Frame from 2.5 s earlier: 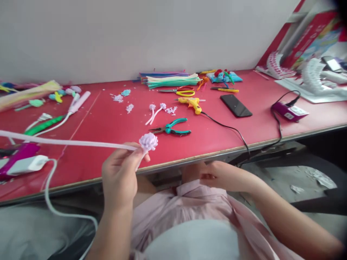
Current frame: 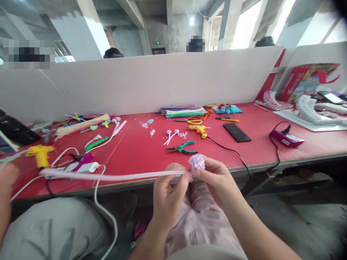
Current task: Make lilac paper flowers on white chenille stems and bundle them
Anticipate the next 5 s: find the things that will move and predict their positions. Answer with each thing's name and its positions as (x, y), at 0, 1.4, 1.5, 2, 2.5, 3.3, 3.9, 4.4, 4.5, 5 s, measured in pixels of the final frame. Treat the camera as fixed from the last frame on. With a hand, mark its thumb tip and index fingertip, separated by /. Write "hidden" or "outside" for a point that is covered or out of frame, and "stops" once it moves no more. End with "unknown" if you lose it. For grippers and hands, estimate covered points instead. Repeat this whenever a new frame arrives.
lilac flower on a long chenille stem: (196, 164) (196, 173) (196, 175) (196, 179) (192, 174) (192, 174) (193, 170) (194, 174) (195, 174) (193, 168)
left hand: (187, 175)/(191, 184) (184, 187)/(190, 186) (185, 185)/(190, 189) (187, 183)/(188, 196) (182, 185)/(187, 185) (186, 178)/(188, 194) (184, 181)/(188, 181) (186, 179)/(190, 193) (187, 178)/(191, 192) (183, 181)/(187, 181)
right hand: (193, 173)/(193, 170) (190, 180)/(192, 180) (191, 182)/(192, 181) (190, 188)/(191, 186) (188, 181)/(189, 179) (190, 180)/(187, 183) (189, 175)/(188, 174) (191, 181)/(190, 185) (191, 180)/(190, 183) (188, 176)/(188, 174)

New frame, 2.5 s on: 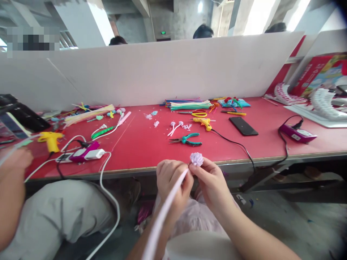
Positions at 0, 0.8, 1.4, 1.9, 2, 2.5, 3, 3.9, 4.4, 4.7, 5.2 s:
lilac flower on a long chenille stem: (196, 160) (196, 161) (196, 157) (198, 161) (199, 161) (197, 155) (197, 158) (196, 155) (197, 152) (197, 156) (202, 157)
left hand: (185, 171)/(191, 171) (189, 164)/(191, 179) (187, 168)/(191, 168) (190, 166)/(193, 178) (190, 165)/(194, 178) (186, 167)/(190, 168) (188, 166)/(194, 175) (187, 165)/(191, 168) (187, 166)/(192, 170) (187, 165)/(191, 170) (190, 163)/(194, 180)
right hand: (191, 167)/(193, 165) (193, 166)/(191, 169) (192, 162)/(192, 161) (194, 167)/(193, 170) (195, 166)/(193, 169) (191, 162)/(192, 161) (193, 166)/(193, 171) (192, 161)/(190, 158) (193, 159)/(192, 159) (195, 163)/(192, 164) (197, 166)/(195, 170)

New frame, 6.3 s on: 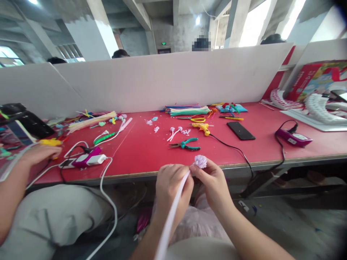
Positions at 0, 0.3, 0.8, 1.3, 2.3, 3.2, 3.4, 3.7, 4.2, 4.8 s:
lilac flower on a long chenille stem: (200, 162) (198, 164) (198, 166) (195, 159) (195, 160) (197, 160) (198, 160) (197, 161) (195, 157) (199, 157)
left hand: (186, 174)/(191, 172) (186, 176)/(190, 172) (186, 173)/(191, 181) (185, 171)/(189, 174) (187, 171)/(193, 173) (185, 172)/(188, 173) (188, 172)/(191, 174) (189, 169)/(193, 179) (187, 167)/(189, 172) (187, 168)/(192, 167)
right hand: (191, 169)/(194, 168) (191, 170)/(193, 170) (192, 172)/(194, 175) (191, 166)/(192, 168) (192, 167)/(191, 166) (191, 169)/(193, 168) (193, 168)/(195, 171) (194, 169)/(194, 172) (192, 163)/(192, 165) (193, 161)/(195, 165)

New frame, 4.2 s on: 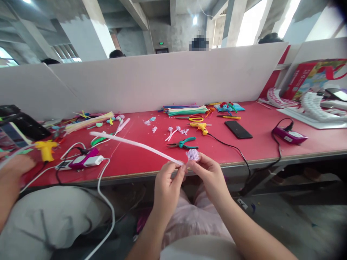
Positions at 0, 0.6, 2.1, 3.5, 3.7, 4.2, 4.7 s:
left hand: (185, 167)/(186, 172) (184, 168)/(189, 167) (182, 161)/(186, 171) (185, 163)/(187, 171) (183, 167)/(186, 168) (184, 167)/(187, 167) (189, 169)/(191, 182)
right hand: (189, 163)/(190, 164) (190, 161)/(193, 165) (187, 162)/(186, 166) (189, 162)/(188, 162) (188, 162)/(189, 163) (189, 163)/(189, 161) (191, 170)/(189, 170)

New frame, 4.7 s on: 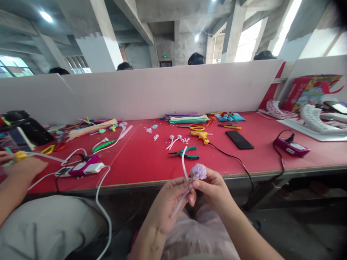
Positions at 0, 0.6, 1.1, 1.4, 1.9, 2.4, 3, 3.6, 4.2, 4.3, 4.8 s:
lilac flower on a long chenille stem: (198, 173) (196, 168) (197, 169) (197, 166) (199, 170) (194, 163) (202, 173) (200, 169) (208, 181) (210, 186) (204, 170)
left hand: (191, 179)/(193, 194) (188, 180)/(192, 181) (190, 177)/(193, 187) (187, 181)/(191, 181) (188, 180)/(193, 188) (187, 180)/(190, 180) (193, 184)/(196, 196) (187, 188)/(194, 185) (194, 190)/(198, 206) (196, 191)/(199, 213) (189, 186)/(193, 186)
right hand: (192, 181)/(191, 182) (194, 174)/(194, 182) (194, 176)/(193, 180) (193, 173)/(194, 176) (195, 177)/(194, 181) (193, 173)/(195, 179) (199, 184)/(197, 188) (195, 179)/(197, 182) (202, 192)/(200, 194) (204, 197)/(201, 202) (195, 182)/(196, 182)

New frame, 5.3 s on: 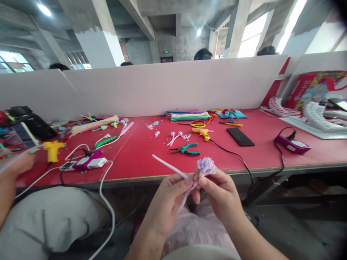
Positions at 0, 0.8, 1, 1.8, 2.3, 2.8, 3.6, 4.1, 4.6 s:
lilac flower on a long chenille stem: (205, 168) (207, 164) (208, 169) (203, 157) (201, 145) (195, 135) (187, 126) stops
left hand: (193, 178)/(198, 195) (196, 181)/(197, 183) (196, 182)/(198, 192) (190, 173)/(192, 173) (196, 159)/(199, 160) (188, 142)/(191, 145) (182, 132)/(183, 134) stops
right hand: (200, 178)/(199, 183) (199, 176)/(199, 176) (202, 181)/(200, 184) (196, 167)/(199, 171) (198, 153)/(199, 158) (191, 140)/(191, 143) (184, 130)/(185, 132) stops

